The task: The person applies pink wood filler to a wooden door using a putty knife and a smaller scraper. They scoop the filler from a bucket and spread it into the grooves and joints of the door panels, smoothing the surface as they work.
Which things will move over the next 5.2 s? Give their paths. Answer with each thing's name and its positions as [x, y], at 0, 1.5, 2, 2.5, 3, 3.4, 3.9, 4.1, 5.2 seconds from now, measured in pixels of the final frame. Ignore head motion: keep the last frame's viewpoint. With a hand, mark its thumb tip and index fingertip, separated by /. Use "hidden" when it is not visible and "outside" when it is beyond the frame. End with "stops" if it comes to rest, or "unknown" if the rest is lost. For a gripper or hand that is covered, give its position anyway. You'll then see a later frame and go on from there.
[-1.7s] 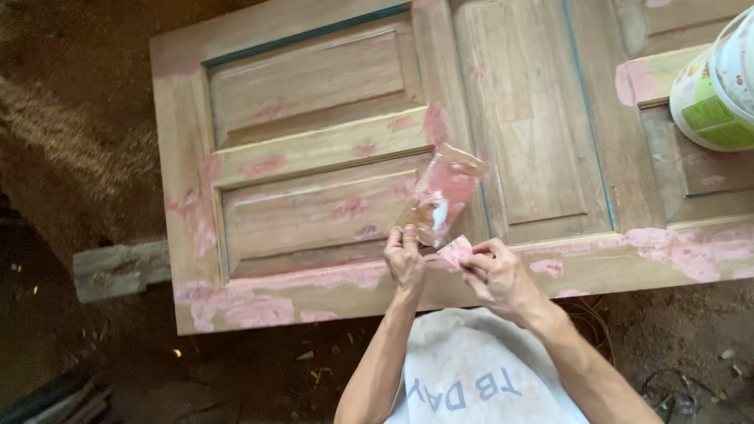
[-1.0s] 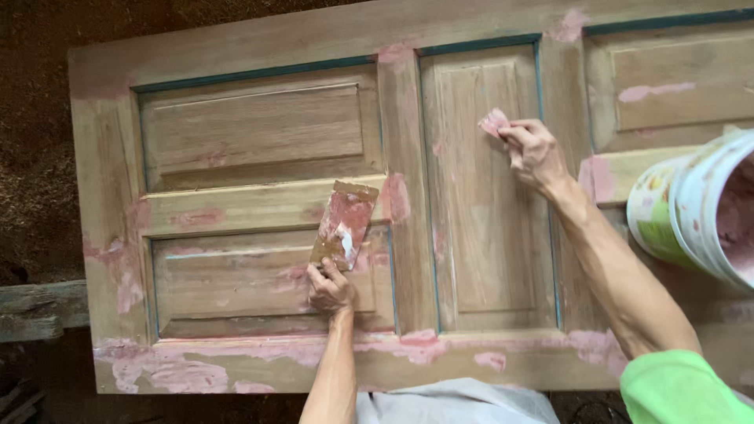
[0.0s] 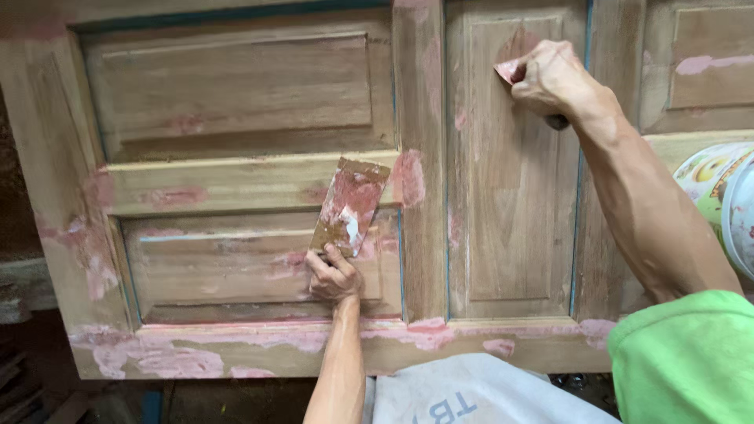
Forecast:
wide filler-smeared putty blade: [350, 208] [351, 208] [352, 207] [347, 205] [348, 203] [348, 209] [347, 208] [350, 207] [294, 298]
small scraper with dark handle: [512, 73] [487, 56] [500, 203] [527, 65] [534, 160] [502, 46] [499, 213] [526, 191] [477, 324]
left hand: [330, 244]/[323, 252] [328, 242]/[320, 248] [331, 242]/[321, 248] [329, 240]/[321, 249] [330, 239]/[320, 245] [328, 245]/[318, 249] [328, 247]/[319, 253] [330, 250]/[320, 254] [276, 346]/[280, 335]
right hand: [528, 86]/[519, 90] [499, 63]/[491, 71] [517, 218]/[507, 213] [529, 63]/[537, 73] [536, 159]/[544, 175] [513, 55]/[512, 57] [509, 214]/[516, 215] [521, 206]/[526, 198] [477, 342]/[478, 324]

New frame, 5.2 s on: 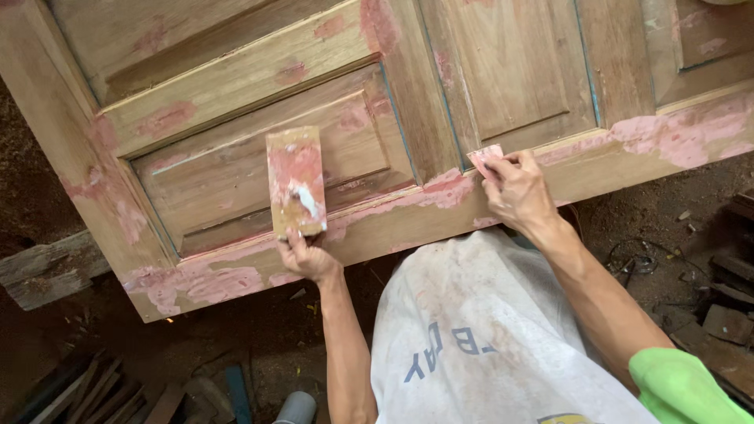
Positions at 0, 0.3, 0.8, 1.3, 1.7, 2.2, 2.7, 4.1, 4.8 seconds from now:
wide filler-smeared putty blade: [296, 183] [295, 214] [312, 190] [303, 233] [314, 256] [298, 252] [277, 255] [350, 200] [404, 153]
small scraper with dark handle: [487, 160] [483, 168] [503, 136] [479, 64] [470, 88] [357, 136] [342, 130] [380, 228] [520, 179]
left hand: [289, 230]/[292, 222] [288, 260]/[292, 251] [299, 237]/[302, 224] [307, 280]/[313, 271] [323, 296]/[327, 287] [306, 296]/[313, 287] [280, 299]/[290, 290] [331, 253]/[335, 234] [377, 210]/[378, 193]
right hand: [489, 178]/[488, 161] [479, 177]/[483, 169] [505, 155]/[507, 139] [493, 83]/[485, 71] [473, 91]/[475, 88] [368, 153]/[364, 141] [350, 146]/[344, 139] [396, 244]/[378, 238] [515, 200]/[522, 180]

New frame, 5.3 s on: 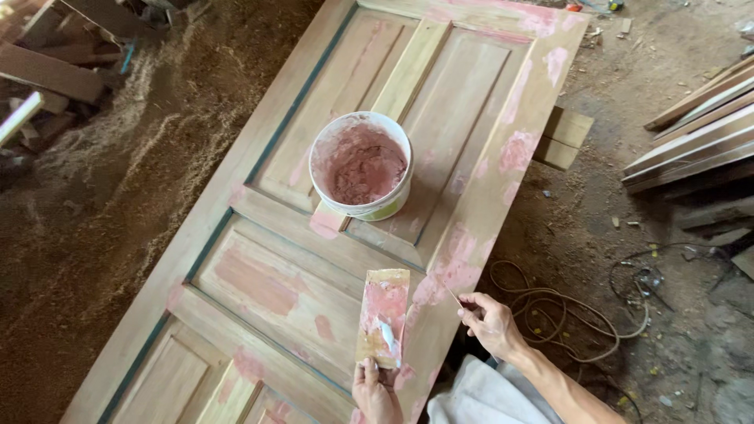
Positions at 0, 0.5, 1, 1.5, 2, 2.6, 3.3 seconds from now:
wide filler-smeared putty blade: [383, 318] [466, 230] [471, 129] [467, 95] [473, 90] [469, 95] [467, 99]
small scraper with dark handle: [457, 300] [524, 179] [552, 89] [556, 23] outside [604, 10] [582, 51]
left hand: [369, 360]/[375, 358] [448, 263]/[455, 262] [459, 151]/[459, 150] [460, 117]/[460, 131] [464, 113]/[465, 127] [463, 115]/[463, 130] [459, 126]/[462, 134]
right hand: [462, 312]/[461, 300] [528, 189]/[524, 181] [563, 83]/[556, 84] [564, 19]/[551, 24] outside [614, 3]/[610, 12] [589, 59]/[582, 58]

